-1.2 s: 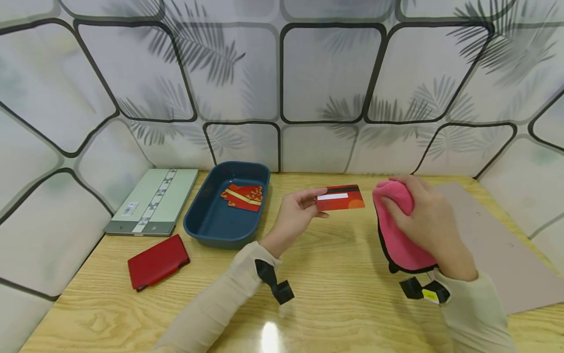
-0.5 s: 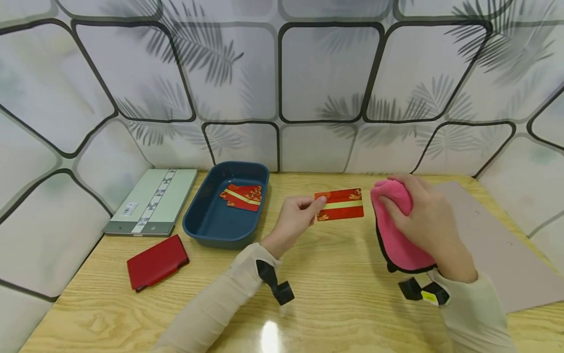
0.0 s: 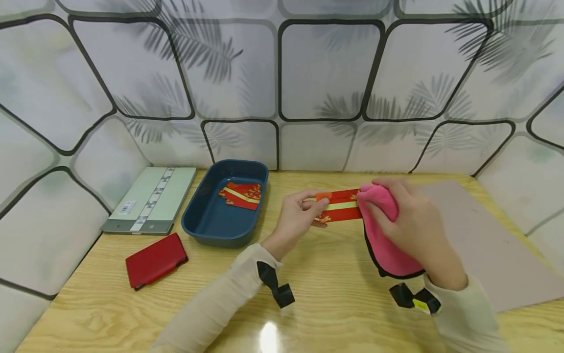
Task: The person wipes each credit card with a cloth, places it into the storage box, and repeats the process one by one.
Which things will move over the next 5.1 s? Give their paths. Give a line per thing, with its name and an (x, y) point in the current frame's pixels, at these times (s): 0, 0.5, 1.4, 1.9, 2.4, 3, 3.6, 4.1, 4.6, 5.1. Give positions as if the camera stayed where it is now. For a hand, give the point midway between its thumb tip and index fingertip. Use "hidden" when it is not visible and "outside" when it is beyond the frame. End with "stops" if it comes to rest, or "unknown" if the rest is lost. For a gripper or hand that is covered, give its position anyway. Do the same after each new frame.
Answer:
red credit card with gold stripe: (340, 205) (345, 206) (336, 205) (345, 211) (342, 213) (336, 213) (348, 214) (337, 213) (347, 216) (351, 215)
pink cloth with black trim: (387, 232) (385, 234) (367, 243) (379, 233) (373, 235) (367, 240) (381, 235) (368, 241) (377, 236) (383, 233)
left hand: (329, 200) (334, 202) (341, 205) (340, 208) stops
right hand: (369, 196) (365, 196) (346, 208) (364, 197) (354, 201) (346, 208) (358, 203) (346, 209) (356, 204) (363, 200)

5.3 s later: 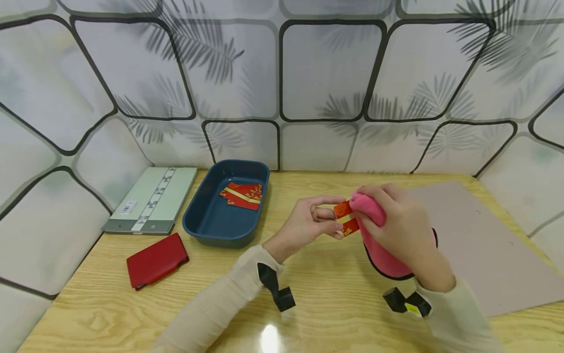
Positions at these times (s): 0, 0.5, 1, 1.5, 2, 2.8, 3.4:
red credit card with gold stripe: (350, 217) (352, 221) (355, 225) (332, 220) (269, 183) (239, 193) (243, 196)
pink cloth with black trim: (382, 236) (371, 244) (385, 235) (389, 233) (386, 236) (373, 241) (358, 254)
left hand: (344, 212) (345, 213) (345, 221) (316, 215) (255, 180) (228, 187) (228, 187)
right hand: (359, 204) (348, 211) (364, 200) (370, 199) (365, 202) (350, 209) (329, 225)

